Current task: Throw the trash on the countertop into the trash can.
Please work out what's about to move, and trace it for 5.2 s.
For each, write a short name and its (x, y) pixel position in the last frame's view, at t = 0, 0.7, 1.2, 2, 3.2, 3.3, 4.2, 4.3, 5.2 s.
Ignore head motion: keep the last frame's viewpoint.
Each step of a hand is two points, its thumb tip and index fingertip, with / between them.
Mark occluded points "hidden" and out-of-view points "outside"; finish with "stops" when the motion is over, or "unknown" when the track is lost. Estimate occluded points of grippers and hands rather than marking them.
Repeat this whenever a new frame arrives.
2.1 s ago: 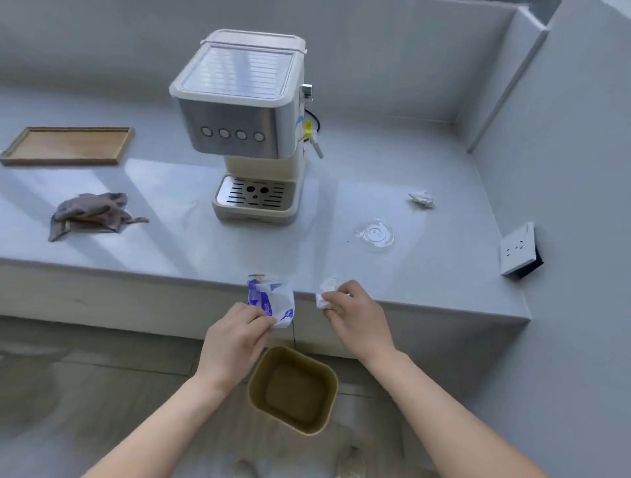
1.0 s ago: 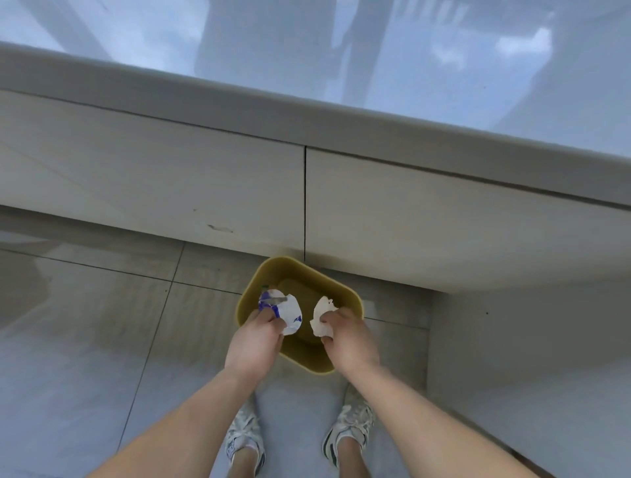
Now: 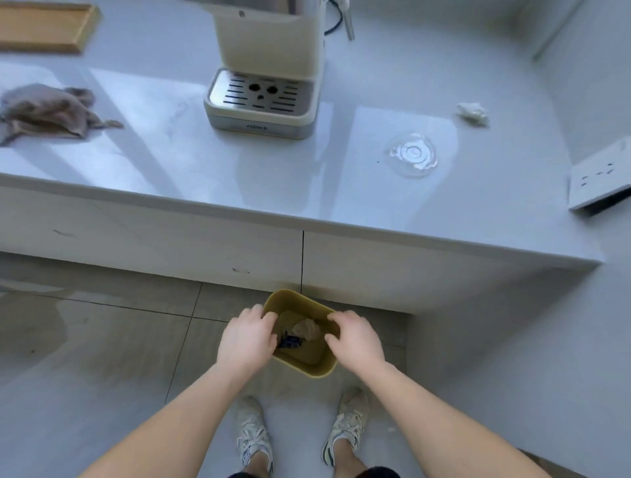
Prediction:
clear plastic cup lid: (413, 155) (413, 155) (413, 155) (424, 157) (351, 166) (337, 180) (281, 318) (279, 321) (283, 333)
small crumpled white tissue: (472, 113) (472, 113) (472, 113) (461, 117) (419, 169) (409, 181) (342, 309) (337, 317) (314, 344)
left hand: (273, 331)/(273, 318) (273, 247)/(281, 225) (357, 193)/(360, 171) (436, 169)/(423, 128) (357, 186)/(352, 135) (341, 201)/(339, 150) (286, 336)/(284, 297) (284, 338)/(281, 303) (284, 344)/(285, 319)
right hand: (326, 332)/(326, 314) (360, 276)/(365, 249) (448, 198)/(451, 178) (475, 115)/(470, 100) (431, 156)/(423, 159) (421, 170)/(414, 174) (348, 311)/(342, 304) (341, 318)/(336, 315) (316, 343)/(314, 335)

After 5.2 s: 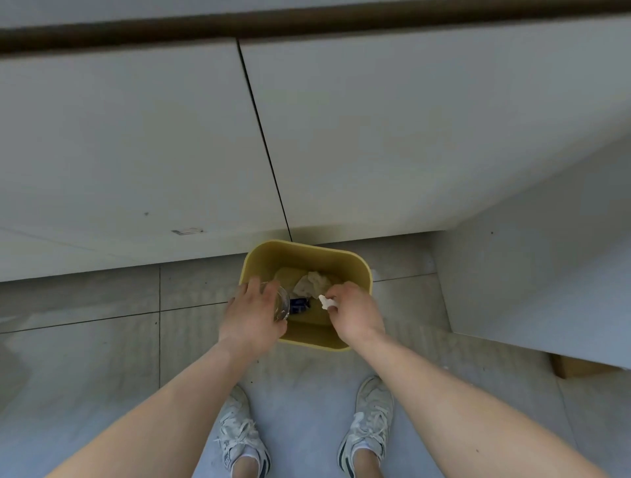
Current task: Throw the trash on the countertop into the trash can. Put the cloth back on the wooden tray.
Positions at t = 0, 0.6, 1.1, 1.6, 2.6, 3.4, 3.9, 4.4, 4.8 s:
small crumpled white tissue: (327, 302) (328, 315) (328, 315) (328, 315) hidden hidden hidden hidden hidden
left hand: (284, 318)/(276, 281) (285, 317)/(278, 268) (282, 323)/(263, 266) (198, 347)/(148, 229) unknown
right hand: (332, 302)/(325, 292) (332, 300)/(330, 282) (325, 295)/(326, 275) (332, 269)/(332, 193) unknown

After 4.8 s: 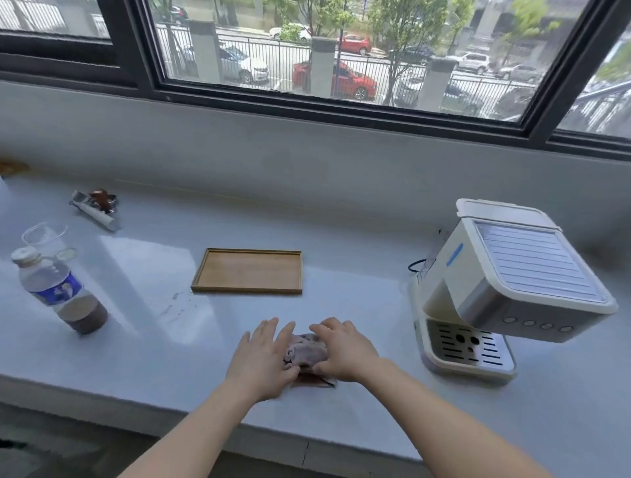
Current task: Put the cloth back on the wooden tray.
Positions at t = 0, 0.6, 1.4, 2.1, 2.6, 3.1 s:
gray-brown cloth: (305, 357) (303, 357) (267, 308) (239, 262) (253, 260) (258, 266)
left hand: (298, 361)/(291, 318) (284, 366)/(300, 341) (247, 318)/(263, 305) (216, 268)/(227, 264) (235, 266)/(249, 255) (239, 269)/(255, 255)
right hand: (316, 366)/(312, 326) (322, 363)/(301, 336) (291, 323)/(279, 307) (263, 274)/(255, 266) (271, 266)/(265, 256) (277, 270)/(272, 259)

